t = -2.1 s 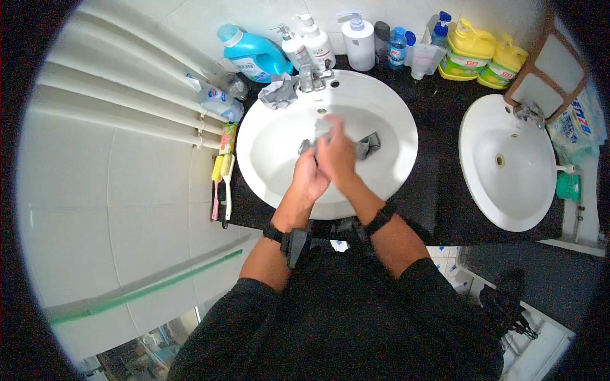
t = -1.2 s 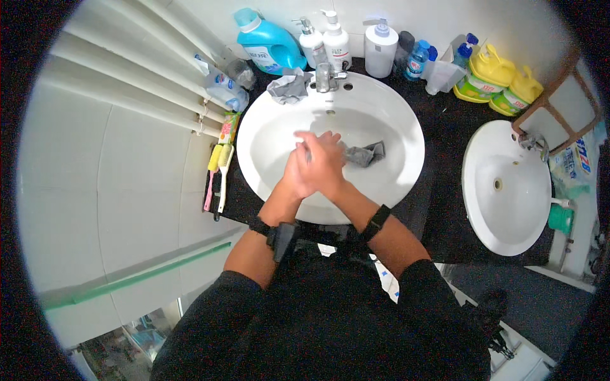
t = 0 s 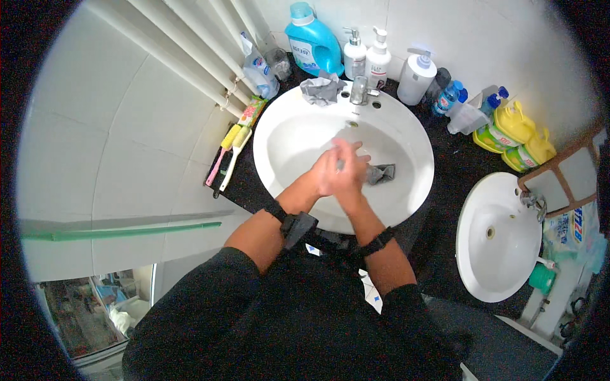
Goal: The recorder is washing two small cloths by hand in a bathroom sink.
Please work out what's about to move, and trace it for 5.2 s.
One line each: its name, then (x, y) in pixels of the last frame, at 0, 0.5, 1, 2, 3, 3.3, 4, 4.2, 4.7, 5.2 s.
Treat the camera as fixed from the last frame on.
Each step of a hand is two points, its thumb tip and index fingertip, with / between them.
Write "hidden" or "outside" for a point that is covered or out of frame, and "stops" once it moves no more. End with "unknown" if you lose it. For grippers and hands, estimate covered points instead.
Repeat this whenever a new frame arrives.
small grey cloth: (340, 165) (347, 168) (343, 150) (340, 160) (401, 129) (386, 148) (316, 155) (301, 152) (316, 167) (326, 185)
left hand: (349, 149)/(363, 147) (348, 152)/(361, 151) (341, 131)/(366, 152) (357, 135)/(359, 142) (396, 133)/(398, 120) (354, 134)/(355, 127) (302, 142)/(311, 133) (288, 134)/(303, 129) (298, 139)/(317, 137) (313, 158)/(324, 157)
right hand: (343, 148)/(349, 135) (356, 142)/(360, 133) (341, 145)/(344, 136) (347, 140)/(340, 126) (404, 112)/(385, 113) (431, 140)/(411, 131) (328, 160)/(328, 152) (323, 167)/(322, 160) (341, 174)/(336, 171) (352, 183)/(340, 180)

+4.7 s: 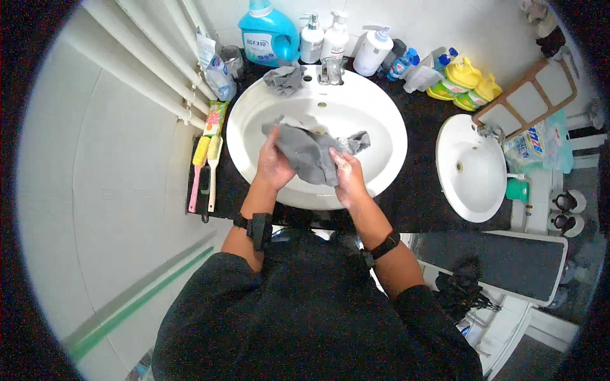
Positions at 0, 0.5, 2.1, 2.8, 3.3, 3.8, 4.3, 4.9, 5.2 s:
small grey cloth: (307, 154) (316, 169) (311, 162) (308, 151) (308, 152) (320, 138) (320, 138) (331, 142) (328, 136)
left hand: (281, 133)/(298, 126) (295, 148)/(304, 143) (278, 142)/(293, 138) (293, 133)/(310, 127) (292, 135)/(305, 126) (322, 149)/(325, 136) (320, 132)/(331, 131) (325, 132)/(342, 128) (321, 131)/(336, 121)
right hand: (332, 153)/(325, 152) (342, 159)/(327, 160) (334, 159)/(323, 159) (325, 158)/(318, 165) (319, 165)/(318, 167) (328, 135)/(333, 143) (328, 133)/(337, 137) (332, 122)/(340, 129) (312, 136)/(322, 139)

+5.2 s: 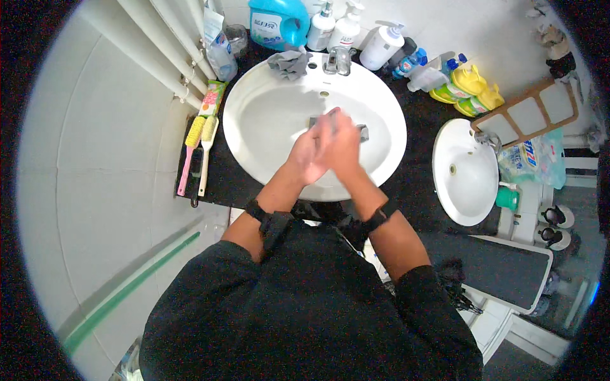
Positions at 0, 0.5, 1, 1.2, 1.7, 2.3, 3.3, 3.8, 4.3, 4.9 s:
small grey cloth: (333, 127) (328, 134) (324, 141) (336, 127) (339, 130) (343, 133) (327, 125) (320, 142) (332, 125) (325, 135)
left hand: (326, 121)/(342, 112) (332, 128)/(349, 128) (323, 124)/(343, 120) (327, 125)/(346, 120) (333, 125)/(352, 123) (317, 116)/(341, 114) (319, 123)/(332, 120) (317, 129)/(333, 125) (330, 126)/(348, 127) (326, 133)/(338, 133)
right hand: (316, 125)/(326, 129) (340, 120)/(347, 129) (318, 131)/(328, 130) (328, 129)/(338, 133) (332, 130)/(340, 134) (369, 114)/(365, 118) (315, 121)/(324, 127) (314, 133)/(324, 140) (319, 126)/(328, 131) (311, 144)/(317, 140)

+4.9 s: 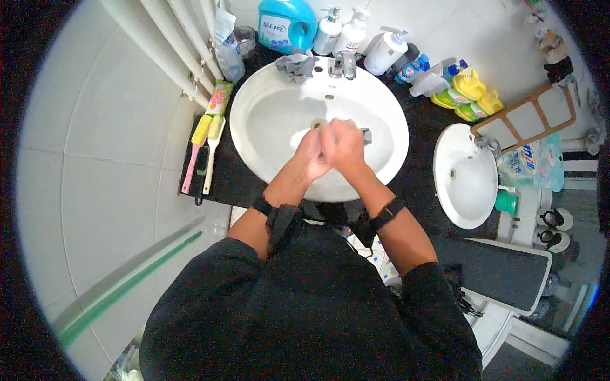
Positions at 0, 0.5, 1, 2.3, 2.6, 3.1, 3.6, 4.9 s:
small grey cloth: (334, 134) (327, 141) (330, 128) hidden (338, 123) (328, 127) (330, 132) (291, 139)
small grey cloth: (367, 136) (367, 136) (367, 136) (367, 136) (367, 136) (367, 136) (367, 136) (330, 142)
left hand: (333, 134)/(345, 134) (330, 122)/(345, 125) (329, 121)/(346, 128) (341, 111)/(342, 130) (347, 123)/(339, 134) (311, 105)/(325, 102) (330, 122)/(341, 119) (283, 127)/(287, 131)
right hand: (319, 144)/(324, 140) (321, 139)/(326, 131) (325, 133)/(330, 113) (348, 110)/(335, 117) (353, 109)/(339, 112) (356, 109)/(338, 109) (327, 123)/(335, 105) (342, 152)/(341, 148)

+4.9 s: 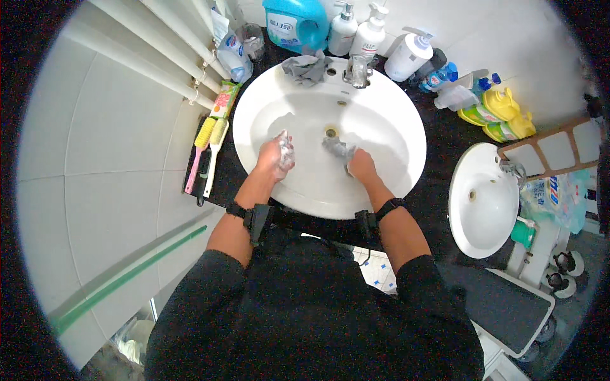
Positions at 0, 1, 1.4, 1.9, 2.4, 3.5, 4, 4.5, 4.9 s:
small grey cloth: (340, 149) (329, 153) (322, 151) (313, 141) (344, 143) (339, 144) (361, 140) (349, 150) (358, 140)
left hand: (286, 134)/(289, 138) (319, 121)/(332, 123) (298, 111)/(320, 112) (283, 119)/(322, 111) (334, 124)/(348, 127) (333, 136)/(356, 138) (335, 132)/(353, 137) (336, 130)/(351, 130) (341, 135)/(361, 139)
right hand: (353, 160)/(353, 154) (336, 157)/(338, 149) (336, 163)/(334, 154) (332, 153)/(328, 145) (350, 139)/(350, 137) (340, 140)/(347, 149) (368, 139)/(367, 146) (375, 151)/(367, 150) (350, 143)/(357, 152)

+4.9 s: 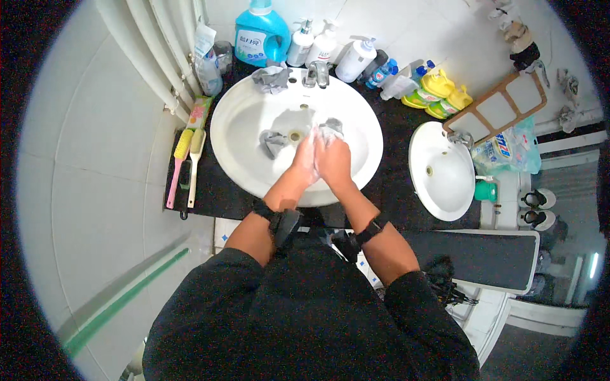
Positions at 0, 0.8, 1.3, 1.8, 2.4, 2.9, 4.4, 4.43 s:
small grey cloth: (330, 131) (317, 138) (309, 132) (313, 150) (306, 141) (300, 138) (293, 139) (293, 140)
right hand: (324, 133)/(330, 142) (314, 124)/(323, 132) (329, 125)/(325, 132) (325, 147)/(317, 137) (322, 144)/(315, 146) (327, 139)/(324, 141) (327, 141)/(317, 140) (327, 141)/(317, 140)

